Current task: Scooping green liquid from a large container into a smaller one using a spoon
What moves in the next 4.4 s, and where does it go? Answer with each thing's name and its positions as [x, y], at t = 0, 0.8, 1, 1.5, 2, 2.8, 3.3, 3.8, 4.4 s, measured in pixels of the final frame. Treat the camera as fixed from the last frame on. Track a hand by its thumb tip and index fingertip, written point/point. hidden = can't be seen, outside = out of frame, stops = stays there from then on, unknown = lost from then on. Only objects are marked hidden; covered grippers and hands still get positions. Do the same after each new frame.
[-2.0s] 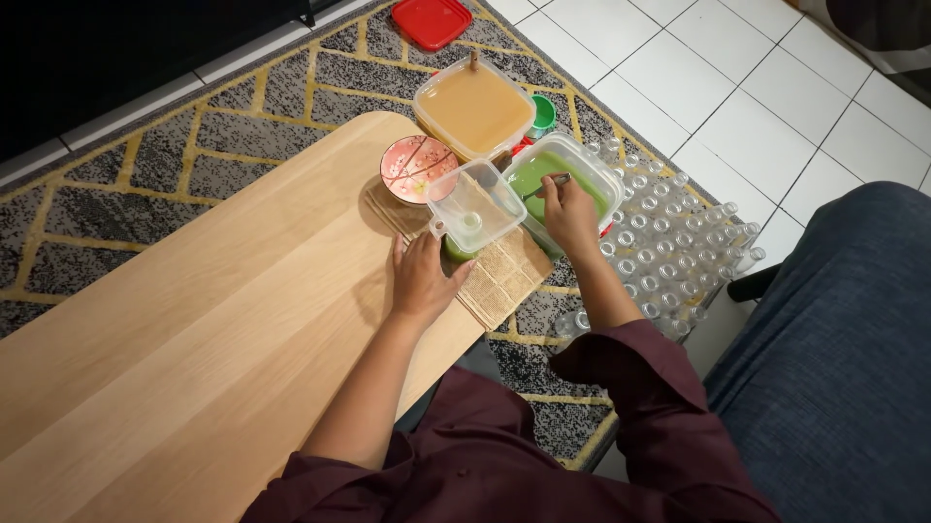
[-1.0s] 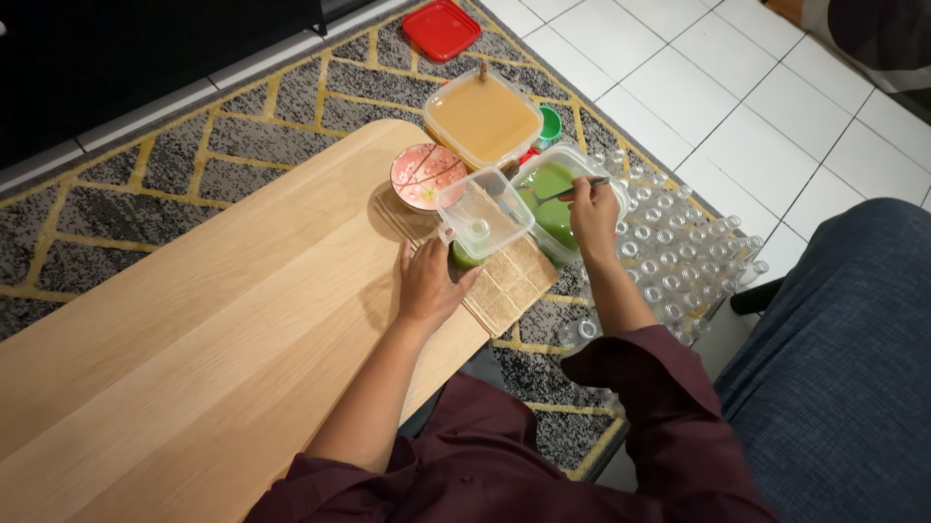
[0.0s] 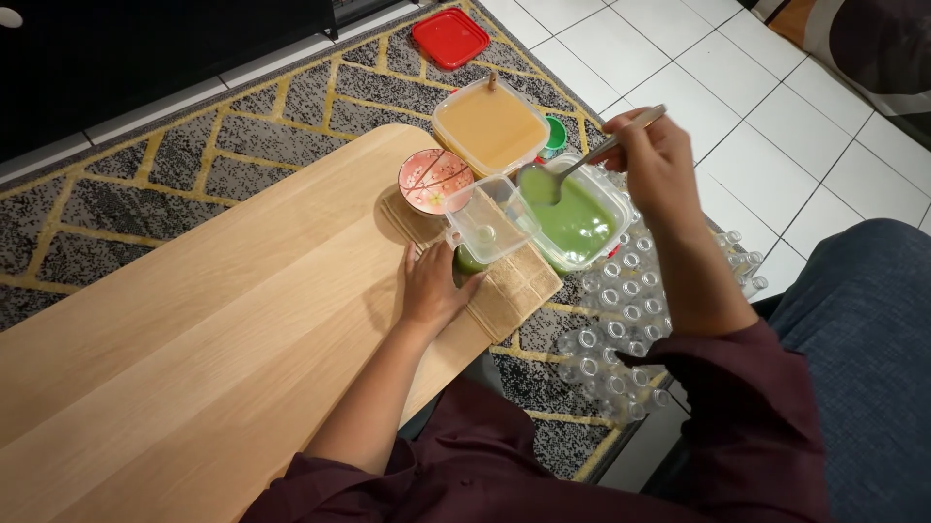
metal ladle spoon: [579, 163] [525, 195] [528, 193] [523, 197] [524, 202] [530, 210] [564, 201] [551, 207] [553, 207]
right hand: [617, 124]/[606, 130] [553, 168]/[542, 170] [557, 167]/[543, 170] [551, 175]/[539, 175] [551, 188]/[539, 188] [558, 221]/[547, 219] [590, 194]/[580, 199] [564, 197]/[558, 201] [570, 197]/[562, 199]

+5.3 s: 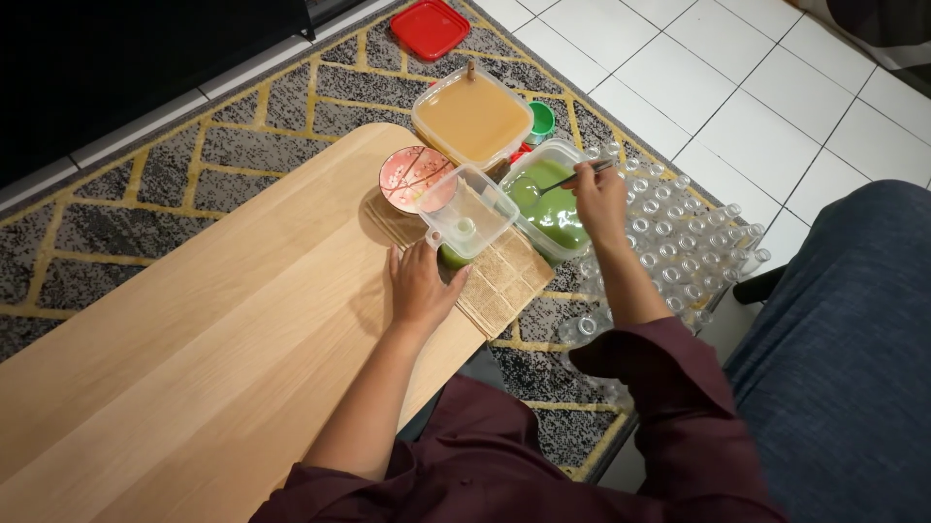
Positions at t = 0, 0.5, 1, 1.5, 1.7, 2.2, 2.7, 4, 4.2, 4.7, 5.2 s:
metal ladle spoon: [556, 185] [586, 144] [513, 173] [496, 186] [497, 186] [498, 181] [506, 184] [539, 196] [538, 196] [541, 194] [546, 185]
right hand: [581, 167]/[571, 170] [617, 109]/[605, 116] [540, 135]/[529, 142] [519, 159]/[509, 163] [523, 159]/[511, 162] [529, 165]/[514, 165] [540, 183]/[529, 181] [553, 179]/[550, 185] [552, 183]/[546, 188] [558, 181]/[553, 184] [571, 167]/[563, 170]

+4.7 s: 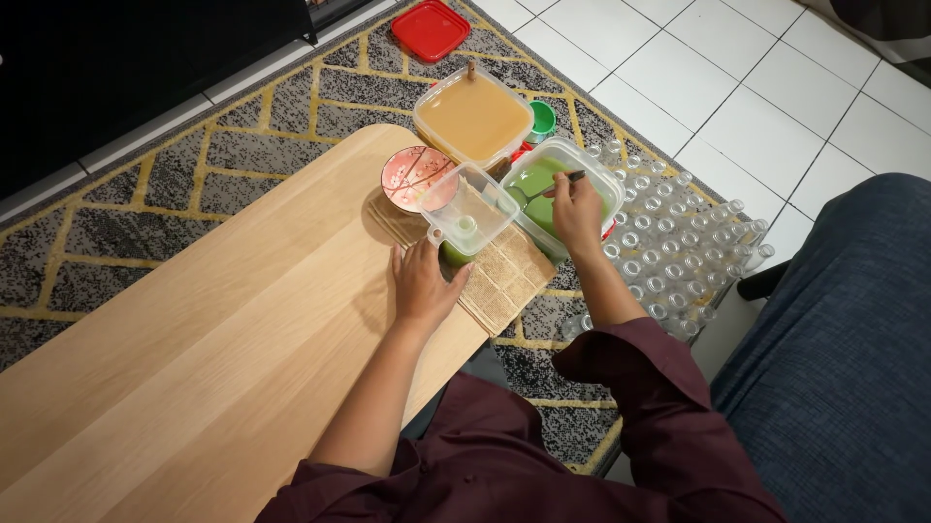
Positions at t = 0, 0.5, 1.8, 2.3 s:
metal ladle spoon: [543, 190] [547, 181] [493, 174] [494, 174]
right hand: [559, 177]/[554, 180] [571, 163]/[564, 166] [512, 139]/[503, 145] [514, 141]/[503, 149]

